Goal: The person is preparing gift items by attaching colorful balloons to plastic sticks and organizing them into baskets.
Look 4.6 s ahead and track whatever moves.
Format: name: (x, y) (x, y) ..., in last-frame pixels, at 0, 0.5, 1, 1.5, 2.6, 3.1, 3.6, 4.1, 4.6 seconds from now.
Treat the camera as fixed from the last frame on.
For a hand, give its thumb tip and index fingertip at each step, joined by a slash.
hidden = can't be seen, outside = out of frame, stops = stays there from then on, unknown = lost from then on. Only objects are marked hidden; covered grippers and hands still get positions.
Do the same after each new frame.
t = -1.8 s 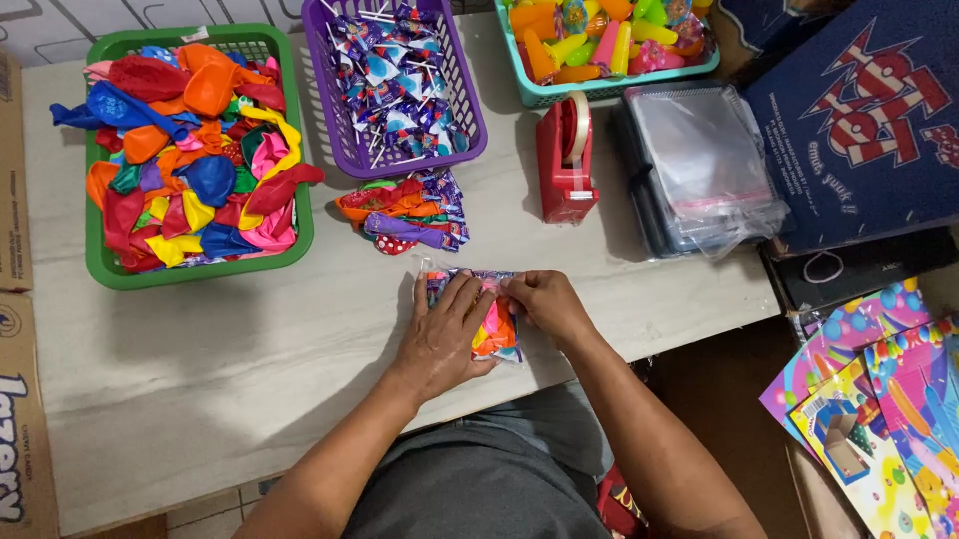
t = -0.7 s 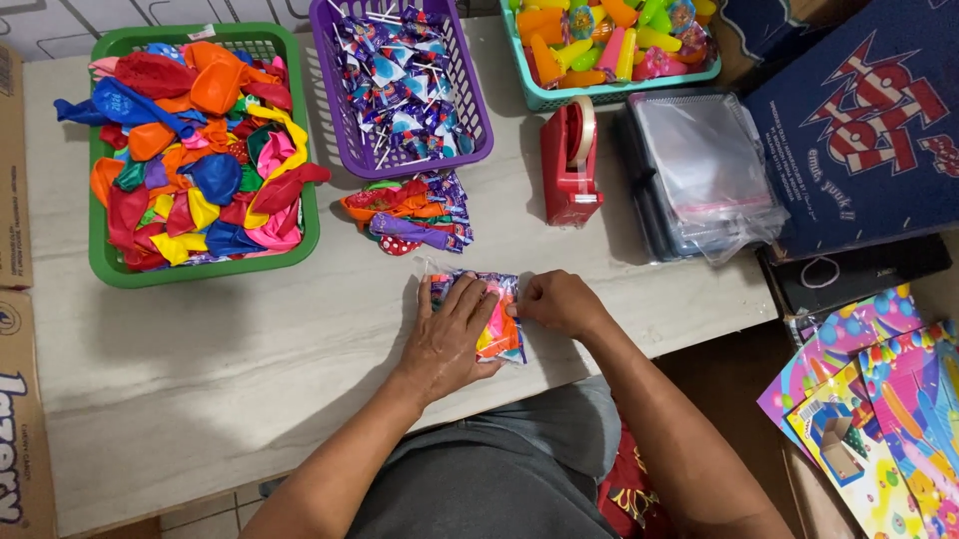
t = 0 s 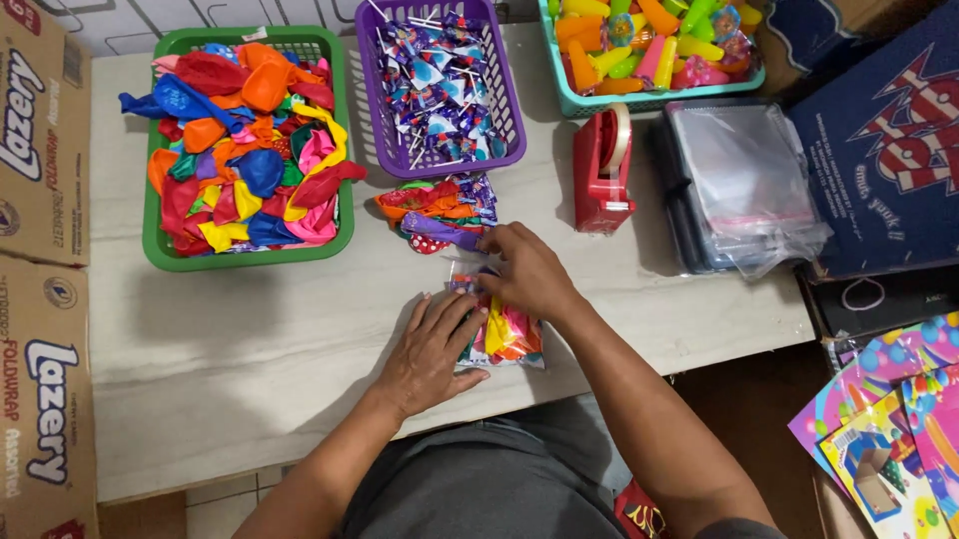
clear bag of colorful balloons: (499, 323) (496, 322) (491, 324) (489, 323) (519, 300) stops
left hand: (484, 373)/(488, 311) (488, 361)/(479, 316) (462, 320)/(457, 291) (446, 295)/(448, 300) (500, 346)/(497, 290) stops
right hand: (479, 280)/(483, 247) (478, 282)/(477, 281) (479, 297)/(474, 295) (480, 301)/(475, 296) (546, 286)/(543, 276) (625, 189)/(620, 197) (626, 203)/(625, 204) (619, 230)/(621, 238) (552, 267)/(535, 260)

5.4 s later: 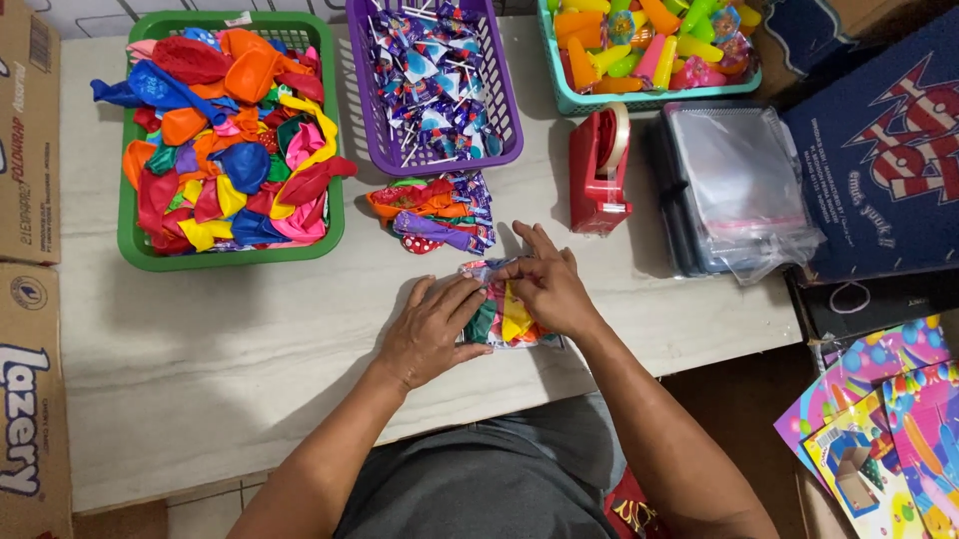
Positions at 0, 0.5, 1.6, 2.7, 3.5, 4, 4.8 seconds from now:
clear bag of colorful balloons: (505, 307) (502, 309) (501, 309) (520, 305) (488, 296) stops
left hand: (492, 348)/(486, 294) (491, 349)/(485, 294) (493, 348)/(486, 293) (498, 353)/(501, 295) (464, 253)/(448, 245) (483, 322)/(481, 267) (489, 322)/(481, 269)
right hand: (513, 282)/(494, 276) (497, 276)/(501, 267) (493, 281)/(489, 268) (562, 322)/(537, 274) (519, 272)/(522, 277) (487, 318)/(494, 257) (491, 311)/(490, 259)

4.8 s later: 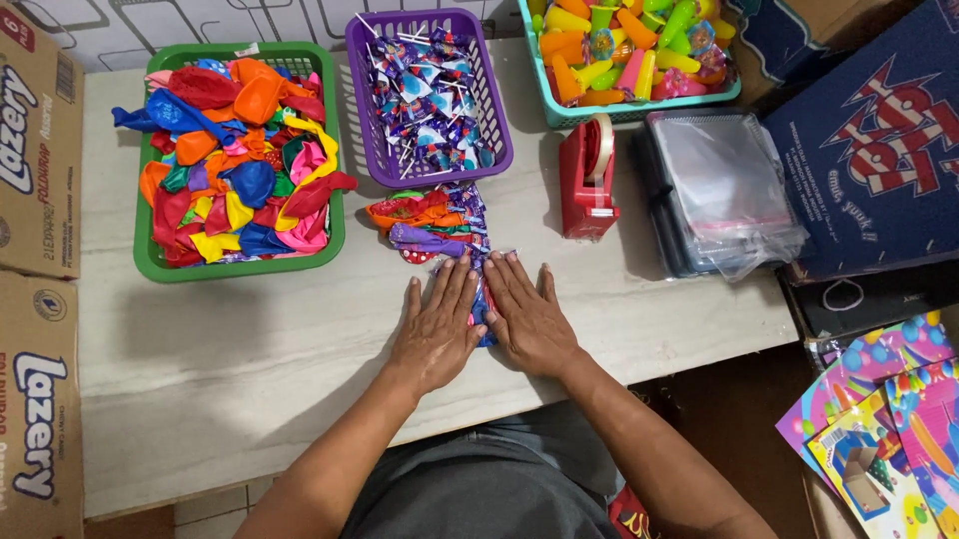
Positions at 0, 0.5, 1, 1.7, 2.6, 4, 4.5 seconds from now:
clear bag of colorful balloons: (481, 299) (485, 304) (480, 301) (269, 251) outside hidden hidden
left hand: (483, 324)/(475, 273) (473, 317)/(454, 273) (452, 303)/(437, 287) (223, 251)/(221, 250) outside (410, 296)/(404, 272) (404, 294)/(398, 273)
right hand: (485, 313)/(483, 263) (521, 297)/(514, 265) (501, 321)/(513, 291) (337, 250)/(330, 210) outside (474, 285)/(469, 269) (464, 286)/(458, 256)

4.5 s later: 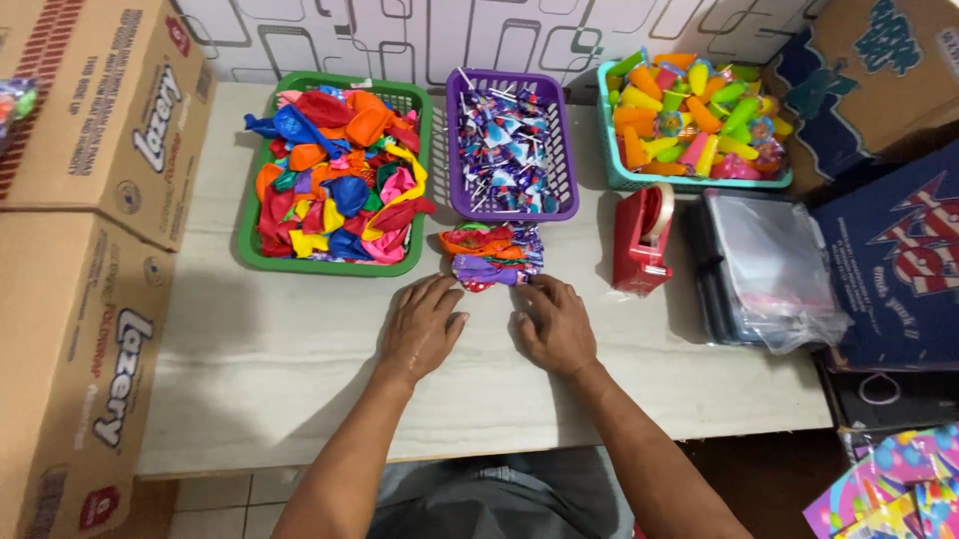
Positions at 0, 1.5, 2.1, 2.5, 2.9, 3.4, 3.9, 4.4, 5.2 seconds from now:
left hand: (464, 316)/(461, 295) (477, 222)/(473, 197) (459, 147)/(459, 123) (456, 130)/(455, 117) (456, 153)/(456, 151) (453, 187)/(458, 183) (469, 213)/(475, 206) (483, 260)/(488, 253) (351, 216)/(343, 206)
right hand: (520, 318)/(517, 289) (516, 177)/(514, 168) (473, 123)/(492, 86) (495, 174)/(483, 161) (525, 157)/(509, 147) (501, 182)/(494, 149) (524, 175)/(528, 177) (516, 250)/(500, 260) (488, 287)/(485, 276)

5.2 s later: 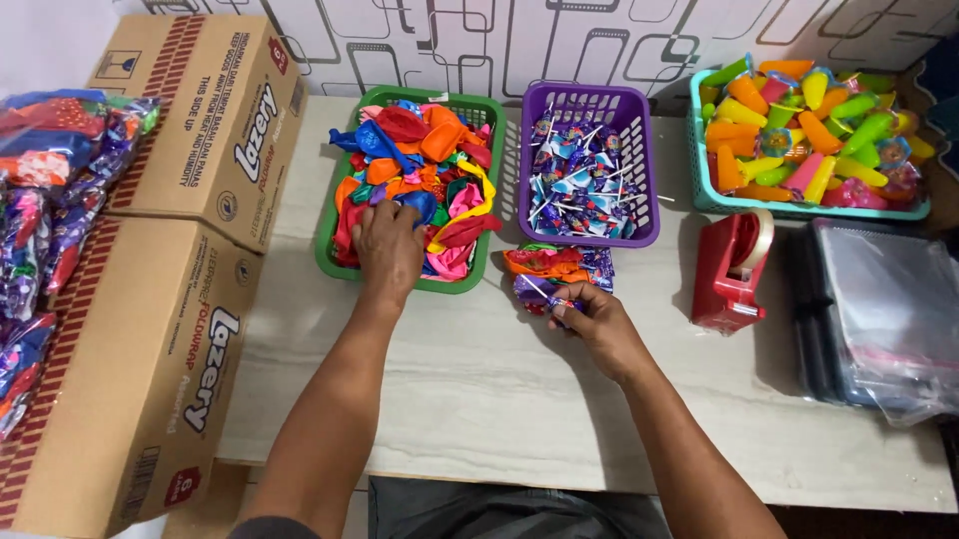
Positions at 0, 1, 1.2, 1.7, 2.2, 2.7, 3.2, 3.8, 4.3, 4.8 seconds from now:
blue balloon: (418, 205) (507, 346) (509, 353) (532, 377) (527, 334) (523, 344) (526, 354) (530, 350) (529, 350) (523, 364)
purple-wrapped lollipop: (556, 302) (573, 346) (593, 337) (606, 336) (611, 336) (608, 343) (591, 347) (583, 351) (573, 350) (572, 346)
left hand: (423, 229)/(417, 219) (488, 335)/(486, 334) (494, 345)/(507, 333) (534, 370)/(535, 375) (535, 342)/(538, 320) (536, 339)/(542, 326) (544, 347)/(550, 338) (547, 354)/(550, 343) (549, 357)/(555, 349) (548, 350)/(551, 339)
right hand: (556, 313)/(554, 300) (577, 351)/(573, 345) (591, 346)/(590, 340) (608, 343)/(605, 338) (610, 343)/(609, 337) (605, 355)/(604, 344) (586, 358)/(579, 346) (583, 361)/(576, 348) (564, 365)/(570, 340) (569, 359)/(573, 339)

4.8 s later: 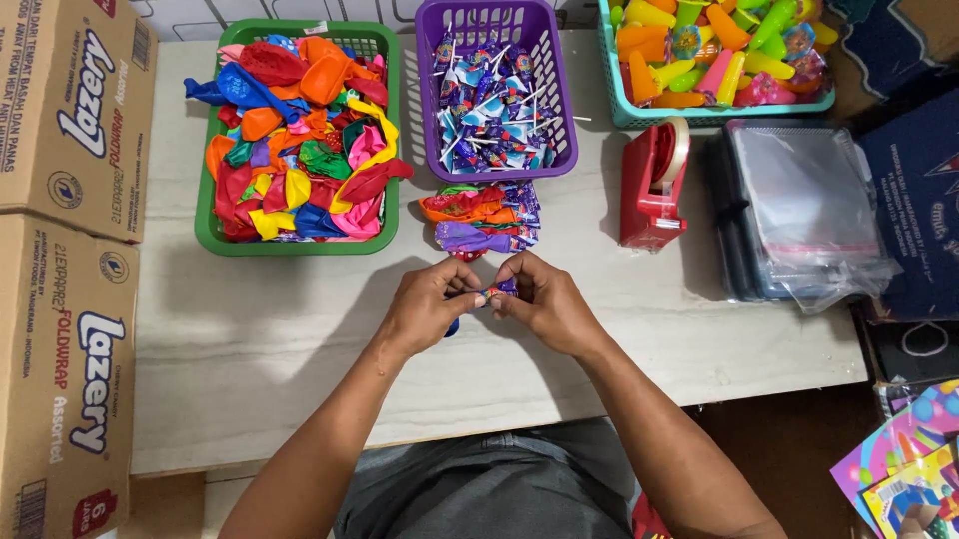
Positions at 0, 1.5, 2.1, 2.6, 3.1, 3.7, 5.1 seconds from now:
blue balloon: (454, 317) (474, 317) (471, 329) (466, 318) (474, 325) (466, 331) (465, 233)
purple-wrapped lollipop: (499, 290) (473, 275) (470, 277) (478, 275) (490, 280) (483, 291) (520, 223)
left hand: (475, 299)/(477, 286) (472, 279)/(465, 278) (469, 281)/(464, 280) (472, 279)/(467, 280) (471, 292)/(477, 289) (469, 292)/(475, 292) (376, 199)/(357, 177)
right hand: (497, 305)/(499, 283) (488, 289)/(489, 285) (482, 297)/(487, 291) (495, 286)/(495, 265) (496, 283)/(498, 268) (486, 298)/(487, 287) (532, 220)/(533, 207)

